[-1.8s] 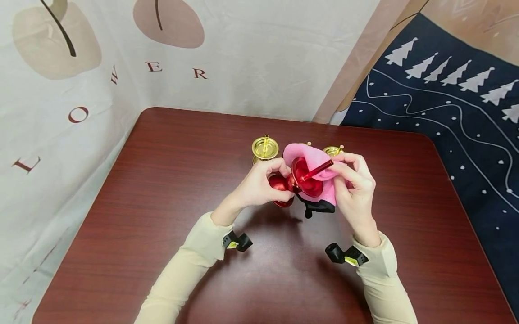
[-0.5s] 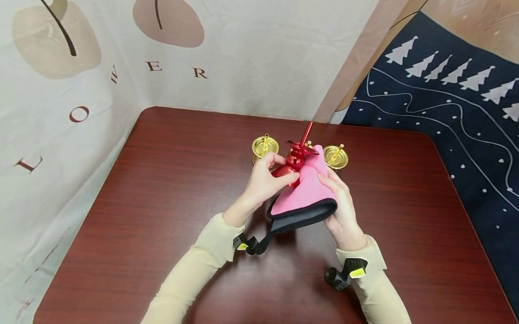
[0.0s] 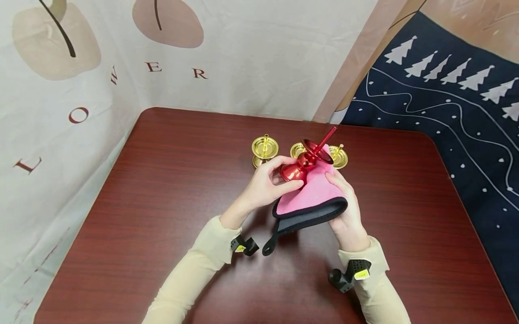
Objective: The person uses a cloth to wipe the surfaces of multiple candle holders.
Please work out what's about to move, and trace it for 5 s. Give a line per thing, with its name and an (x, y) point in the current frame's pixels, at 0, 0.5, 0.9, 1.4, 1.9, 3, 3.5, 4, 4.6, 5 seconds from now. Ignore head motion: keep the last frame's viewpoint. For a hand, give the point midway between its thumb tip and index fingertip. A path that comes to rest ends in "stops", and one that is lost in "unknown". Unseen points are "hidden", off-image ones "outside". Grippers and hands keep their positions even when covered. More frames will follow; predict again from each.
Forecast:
red metallic candle holder: (306, 162) (309, 162) (312, 156) (301, 149) (299, 146) (300, 147) (292, 144) (292, 152) stops
pink cloth with black trim: (311, 196) (315, 197) (311, 195) (309, 191) (300, 195) (298, 198) (302, 195) (304, 190) (300, 195) (297, 200)
left hand: (292, 175) (292, 175) (289, 166) (280, 161) (276, 158) (277, 160) (275, 157) (276, 165) stops
right hand: (319, 166) (321, 166) (316, 167) (311, 173) (307, 175) (301, 166) (302, 169) (303, 164) (298, 171) (297, 175)

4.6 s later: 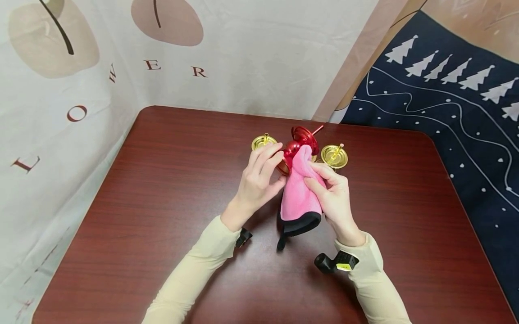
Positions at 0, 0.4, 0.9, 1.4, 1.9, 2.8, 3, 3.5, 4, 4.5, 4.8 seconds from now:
red metallic candle holder: (293, 149) (296, 151) (299, 155) (286, 149) (288, 149) (285, 160) (280, 166) (265, 167) (235, 157) (223, 151) (220, 151)
pink cloth with black trim: (300, 195) (297, 200) (297, 201) (296, 200) (296, 204) (297, 203) (297, 206) (298, 206) (323, 202) (341, 203) (355, 205)
left hand: (277, 164) (278, 164) (277, 169) (268, 162) (269, 163) (272, 167) (270, 171) (257, 169) (231, 160) (218, 157) (215, 155)
right hand: (299, 171) (297, 175) (300, 171) (296, 174) (292, 176) (297, 174) (294, 176) (297, 179) (331, 179) (352, 183) (369, 188)

